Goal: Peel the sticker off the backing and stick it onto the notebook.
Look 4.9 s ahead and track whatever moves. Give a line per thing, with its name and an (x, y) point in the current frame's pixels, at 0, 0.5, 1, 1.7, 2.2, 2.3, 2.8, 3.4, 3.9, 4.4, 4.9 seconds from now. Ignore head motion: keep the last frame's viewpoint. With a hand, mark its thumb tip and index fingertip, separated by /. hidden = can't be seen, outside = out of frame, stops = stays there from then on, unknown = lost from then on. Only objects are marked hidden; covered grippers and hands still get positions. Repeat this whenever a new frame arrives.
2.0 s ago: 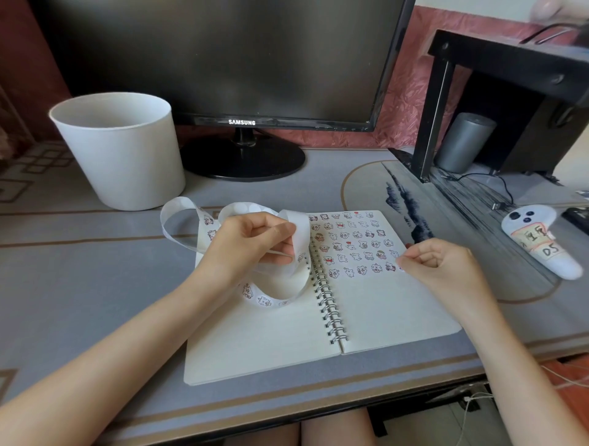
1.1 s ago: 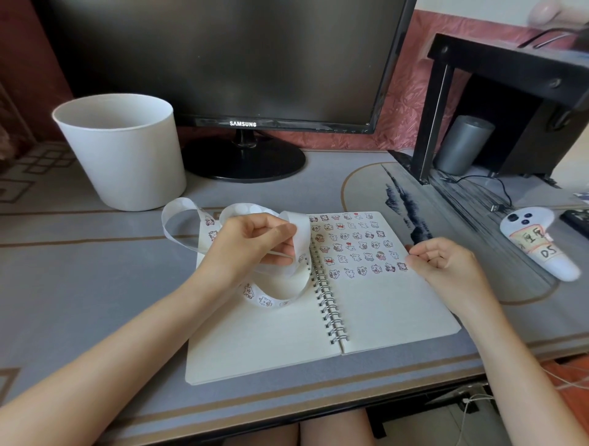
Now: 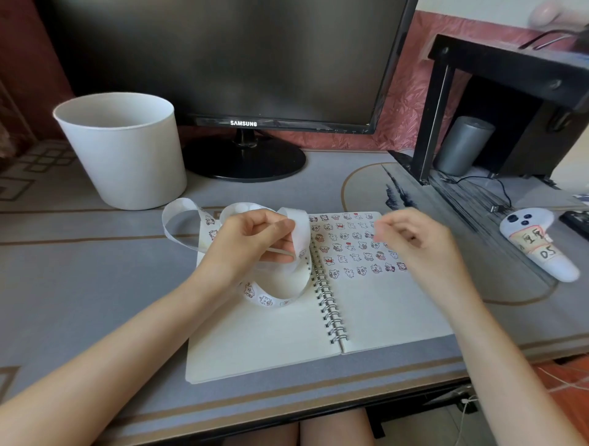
round cartoon sticker: hidden (299, 238) (302, 232) (302, 240) (344, 288) stops
left hand: (292, 223)/(295, 233) (283, 209)/(290, 220) (295, 225)/(300, 227) (294, 224)/(297, 235) (294, 226)/(296, 235) (294, 226)/(296, 235) (294, 225)/(296, 235) (294, 226)/(296, 234) (294, 226)/(296, 235) (295, 227)/(297, 237) (297, 222)/(301, 234)
right hand: (375, 227)/(374, 228) (302, 236)/(309, 224) (307, 228)/(306, 222) (307, 239)/(308, 240) (339, 279)/(342, 280) (338, 280)/(341, 280) (336, 282)/(341, 283) (336, 282)/(341, 283) (339, 278)/(351, 269) (339, 287)/(350, 274) (312, 241)/(314, 230)

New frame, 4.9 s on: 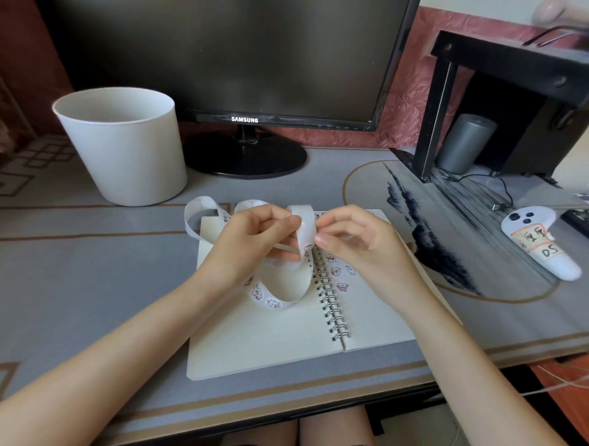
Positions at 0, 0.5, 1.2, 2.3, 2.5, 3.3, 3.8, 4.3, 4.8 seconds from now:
round cartoon sticker: (308, 249) (307, 242) (307, 237) (360, 268) (364, 280) (359, 282) stops
right hand: (314, 238)/(316, 227) (307, 241)/(311, 232) (311, 237)/(310, 228) (356, 261)/(360, 262) (358, 275)/(361, 275) (352, 277)/(357, 276) stops

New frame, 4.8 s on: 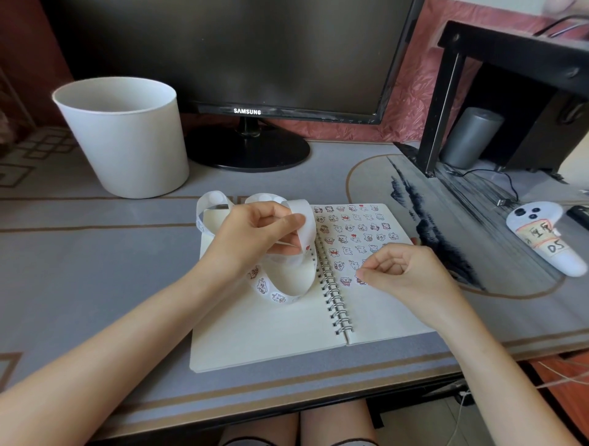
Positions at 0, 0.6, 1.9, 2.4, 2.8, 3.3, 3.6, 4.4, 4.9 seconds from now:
white sticker backing strip: (306, 229) (306, 228) (304, 221) (308, 240) (310, 239) (310, 240) (310, 241) (307, 220) (309, 229)
round cartoon sticker with red heart: (308, 248) (308, 249) (308, 237) (312, 232) (313, 230) (312, 229) (312, 230) (312, 236) (348, 229)
left hand: (304, 218)/(300, 230) (303, 218)/(300, 230) (298, 204)/(299, 217) (307, 219)/(309, 228) (306, 218)/(311, 225) (306, 216)/(310, 227) (306, 217)/(312, 230) (307, 221)/(309, 232) (302, 219)/(303, 233)
right hand: (354, 275)/(360, 274) (363, 266)/(371, 260) (312, 229)/(319, 219) (319, 223)/(316, 217) (315, 226)/(317, 218) (315, 226)/(315, 219) (316, 226)/(316, 216) (317, 234)/(317, 235) (349, 228)/(351, 227)

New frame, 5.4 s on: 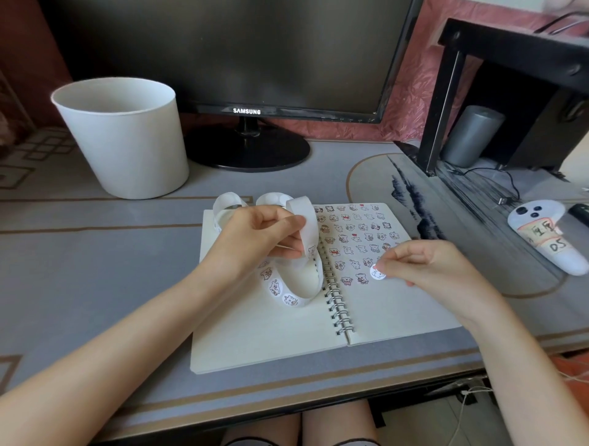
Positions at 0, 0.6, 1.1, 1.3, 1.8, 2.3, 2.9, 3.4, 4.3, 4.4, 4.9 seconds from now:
white sticker backing strip: (309, 230) (309, 230) (310, 231) (310, 231) (310, 231) (310, 230) (310, 230) (308, 224) (309, 243) stops
round cartoon sticker: (312, 251) (312, 250) (312, 251) (313, 251) (313, 252) (313, 252) (313, 250) (312, 241) (313, 235) stops
left hand: (303, 219)/(303, 233) (302, 219)/(303, 233) (302, 220)/(302, 234) (303, 220)/(303, 234) (303, 220)/(304, 235) (303, 220)/(302, 235) (302, 218)/(304, 233) (299, 207)/(304, 224) (310, 226)/(311, 229) (310, 223)/(311, 228) (306, 218)/(308, 233)
right hand: (373, 266)/(375, 265) (372, 270)/(374, 268) (370, 272)/(374, 270) (370, 273)/(374, 270) (374, 269)/(381, 262) (372, 264)/(381, 260) (379, 256)/(381, 252) (315, 240)/(325, 225) (315, 231)/(315, 223) stops

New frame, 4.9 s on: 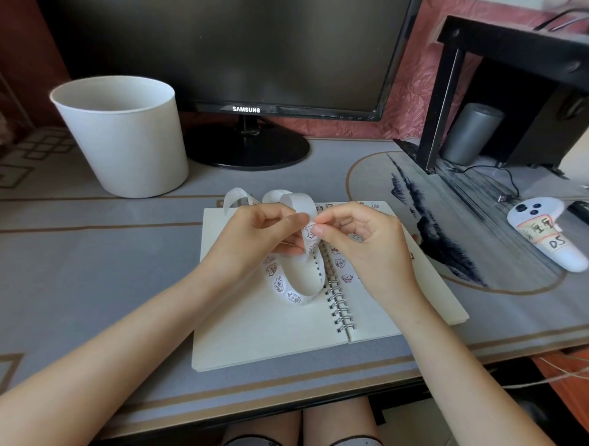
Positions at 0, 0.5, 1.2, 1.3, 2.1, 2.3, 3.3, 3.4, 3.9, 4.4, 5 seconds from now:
white sticker backing strip: (308, 241) (311, 242) (308, 230) (309, 230) (309, 231) (309, 231) (309, 231) (310, 230) (310, 230) (310, 230) (308, 225)
round cartoon sticker: (311, 232) (314, 234) (346, 240) (367, 249) (391, 270) stops
right hand: (313, 230)/(313, 220) (315, 231)/(317, 225) (345, 239)/(348, 237) (366, 242)/(368, 243) (385, 264)/(388, 263) (385, 265)/(389, 264) (377, 269)/(391, 268) (378, 267)/(392, 265) (391, 258)/(397, 257) (385, 272)/(393, 259) (315, 236)/(323, 223)

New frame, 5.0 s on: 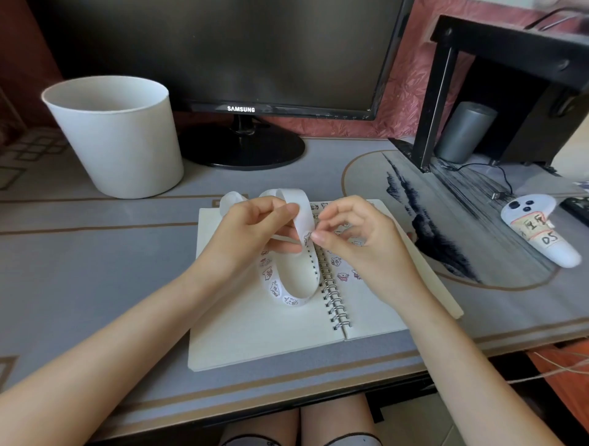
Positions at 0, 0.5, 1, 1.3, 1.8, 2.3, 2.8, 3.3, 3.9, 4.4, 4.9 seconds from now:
white sticker backing strip: (304, 223) (307, 214) (305, 214) (307, 212) (310, 229) stops
round cartoon sticker: (307, 238) (313, 230) (311, 230) (311, 233) (353, 232) (403, 264) (401, 266) stops
left hand: (296, 205)/(300, 225) (311, 227)/(311, 229) (308, 224)/(311, 226) (306, 218)/(310, 231) (300, 218)/(302, 236) stops
right hand: (311, 234)/(319, 222) (314, 221)/(317, 213) (313, 224)/(315, 218) (313, 228)/(315, 227) (355, 231)/(357, 229) (399, 258)/(400, 257) (394, 259)/(398, 258) (393, 262)/(398, 260) (390, 265)/(398, 264) (399, 261)/(400, 255) (397, 265)/(402, 256)

